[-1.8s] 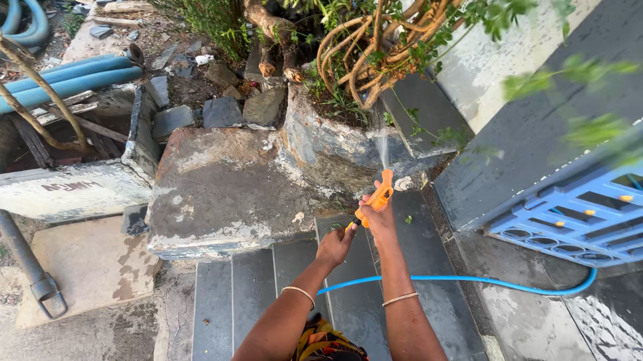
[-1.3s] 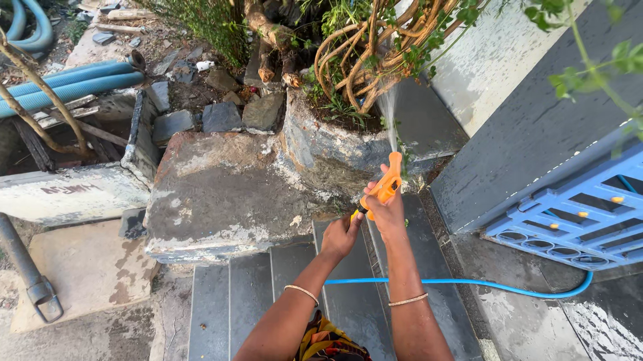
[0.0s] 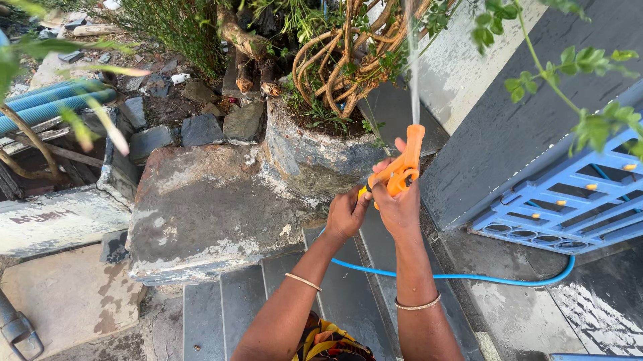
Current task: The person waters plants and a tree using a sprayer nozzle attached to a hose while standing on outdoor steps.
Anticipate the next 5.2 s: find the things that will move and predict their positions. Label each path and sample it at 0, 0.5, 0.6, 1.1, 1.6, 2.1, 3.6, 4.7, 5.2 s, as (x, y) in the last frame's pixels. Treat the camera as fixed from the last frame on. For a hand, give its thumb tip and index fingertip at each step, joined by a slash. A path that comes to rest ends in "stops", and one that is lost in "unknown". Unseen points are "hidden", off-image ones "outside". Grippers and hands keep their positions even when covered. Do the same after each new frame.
orange spray nozzle: (404, 165) (396, 150) (392, 148) (357, 151) (337, 164) (314, 173) (351, 205) (331, 190) (342, 177)
thin blue garden hose: (467, 277) (456, 276) (452, 273) (439, 266) (433, 265) (423, 267) (438, 268) (423, 268) (428, 255)
left hand: (370, 194)/(365, 196) (360, 176)/(355, 178) (356, 174)/(353, 176) (336, 186)/(337, 191) (322, 201)/(318, 217) (301, 211)/(303, 225) (328, 237)/(324, 255) (311, 225)/(306, 244) (321, 208)/(314, 226)
right hand: (375, 179)/(400, 142) (362, 168)/(390, 124) (357, 169)/(383, 123) (335, 171)/(351, 134) (322, 185)/(333, 151) (300, 193)/(308, 162) (335, 220)/(350, 196) (314, 205)/(328, 181) (324, 190)/(338, 166)

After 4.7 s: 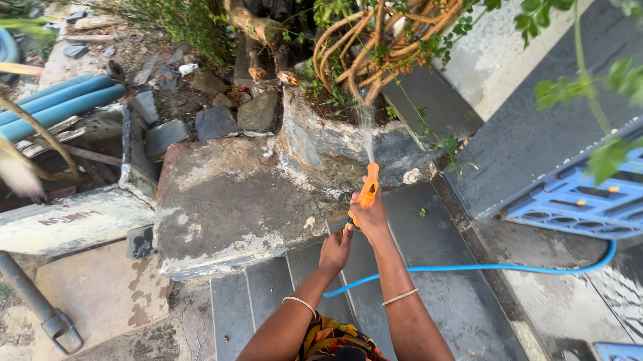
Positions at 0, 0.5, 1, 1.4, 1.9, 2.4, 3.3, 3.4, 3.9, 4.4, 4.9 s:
orange spray nozzle: (370, 188) (381, 173) (408, 155) (421, 141) (424, 118) (409, 84) (282, 95) (277, 94) (261, 90) (278, 108) (282, 114)
thin blue garden hose: (477, 267) (483, 253) (495, 246) (498, 242) (498, 240) (481, 225) (316, 210) (313, 208) (301, 196) (299, 208) (283, 210)
left hand: (351, 226)/(345, 244) (360, 207)/(352, 226) (381, 189)/(372, 205) (391, 176)/(379, 190) (390, 155)/(385, 163) (375, 123)/(372, 133) (283, 146)/(292, 155) (278, 143)/(287, 155) (259, 136)/(260, 148) (266, 149)/(261, 157) (269, 153)/(263, 163)
right hand: (353, 205)/(365, 178) (363, 188)/(376, 161) (387, 168)/(403, 142) (397, 157)/(417, 128) (395, 133)/(419, 97) (378, 106)/(405, 64) (265, 112)/(272, 87) (260, 109)/(267, 84) (246, 109)/(250, 80) (262, 124)/(267, 98) (266, 128)/(272, 104)

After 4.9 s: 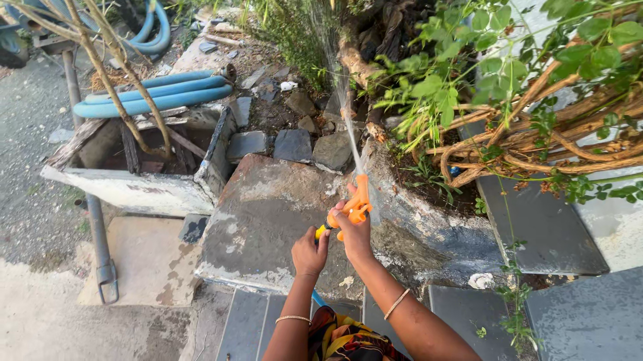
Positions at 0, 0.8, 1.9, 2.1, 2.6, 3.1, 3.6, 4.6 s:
orange spray nozzle: (358, 202) (315, 202) (332, 212) (348, 212) (369, 209) (379, 201) (371, 195) (322, 189)
thin blue garden hose: (318, 300) (310, 312) (307, 314) (321, 316) (355, 320) (361, 321) (330, 297) (343, 310)
left hand: (328, 231)/(318, 236) (295, 233)/(288, 240) (311, 244)/(303, 250) (323, 242)/(315, 246) (340, 234)/(330, 237) (346, 227)/(335, 233) (340, 224)/(331, 224) (311, 227)/(316, 238)
right hand: (334, 213)/(351, 186) (293, 217)/(306, 187) (310, 225)/(324, 198) (326, 225)/(341, 199) (344, 219)/(363, 193) (354, 210)/(373, 185) (348, 205)/(365, 183) (304, 203)/(319, 181)

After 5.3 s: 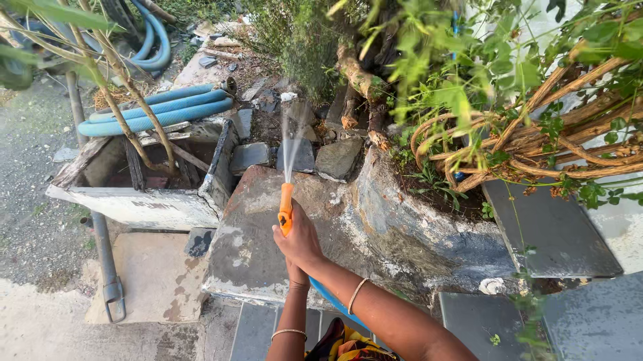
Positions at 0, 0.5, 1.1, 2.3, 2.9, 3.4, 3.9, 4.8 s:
orange spray nozzle: (286, 209) (304, 206) (327, 216) (339, 230) (336, 233) (340, 229) (364, 181) (408, 157)
thin blue garden hose: (340, 306) (336, 319) (327, 329) (340, 338) (342, 340) (354, 341) (352, 301) (390, 294)
left hand: (299, 242)/(295, 230) (298, 243)/(307, 254) (309, 251)/(306, 265) (315, 259)/(307, 268) (311, 259)/(305, 269) (315, 255)/(308, 265) (331, 211)/(319, 223) (368, 187)/(355, 198)
right hand: (275, 227)/(285, 202) (290, 223)/(302, 201) (309, 231)/(319, 206) (319, 242)/(332, 220) (315, 246)/(329, 220) (318, 244)/(333, 214) (340, 194)/(358, 165) (385, 162)/(404, 139)

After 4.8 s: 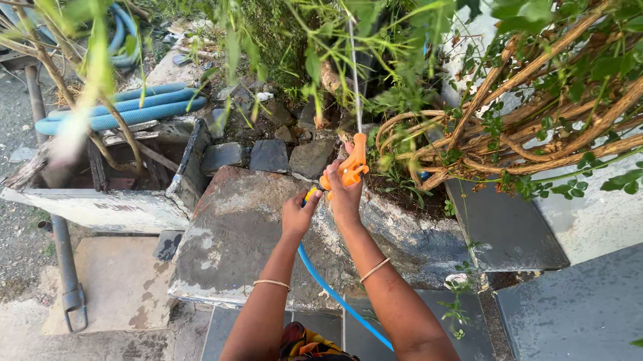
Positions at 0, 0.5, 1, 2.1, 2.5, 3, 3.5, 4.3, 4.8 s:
orange spray nozzle: (353, 163) (340, 163) (311, 164) (262, 180) (265, 184) (292, 181) (319, 180) (354, 180) (369, 182)
thin blue garden hose: (339, 299) (338, 298) (333, 293) (317, 305) (322, 311) (330, 313) (341, 310) (352, 305) (359, 305)
left hand: (320, 192)/(308, 203) (312, 194)/(309, 198) (292, 195)/(291, 207) (255, 213)/(265, 217) (260, 217)/(268, 223) (279, 213)/(284, 222) (302, 211)/(302, 223) (330, 209)/(326, 220) (343, 209)/(340, 218)
right hand: (329, 168)/(349, 145) (316, 171)/(335, 147) (286, 177)/(303, 147) (242, 197)/(252, 163) (246, 202)/(255, 169) (270, 196)/(282, 164) (297, 195)/(311, 163) (330, 191)/(348, 163) (347, 193)/(366, 165)

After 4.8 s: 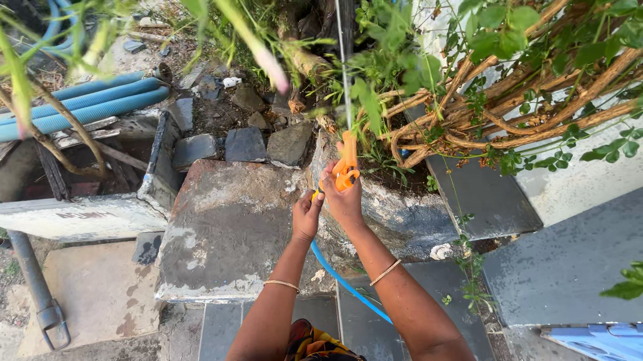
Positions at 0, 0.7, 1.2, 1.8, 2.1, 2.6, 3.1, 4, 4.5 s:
orange spray nozzle: (346, 163) (329, 166) (308, 166) (314, 171) (319, 172) (315, 171) (287, 173) (299, 182) (291, 225)
thin blue garden hose: (347, 286) (333, 288) (327, 287) (330, 283) (331, 284) (330, 282) (321, 283) (323, 302) (324, 348)
left hand: (322, 194)/(319, 203) (310, 197)/(312, 207) (295, 200)/(302, 208) (302, 200)/(309, 204) (307, 200)/(310, 210) (304, 199)/(311, 205) (284, 202)/(291, 213) (290, 214)/(297, 225) (285, 256)/(292, 271)
right hand: (324, 177)/(341, 147) (308, 181)/(318, 166) (288, 185)/(304, 153) (300, 195)/(321, 153) (304, 197)/(326, 152) (301, 194)/(325, 149) (278, 199)/(292, 149) (285, 208)/(308, 161) (277, 253)/(294, 202)

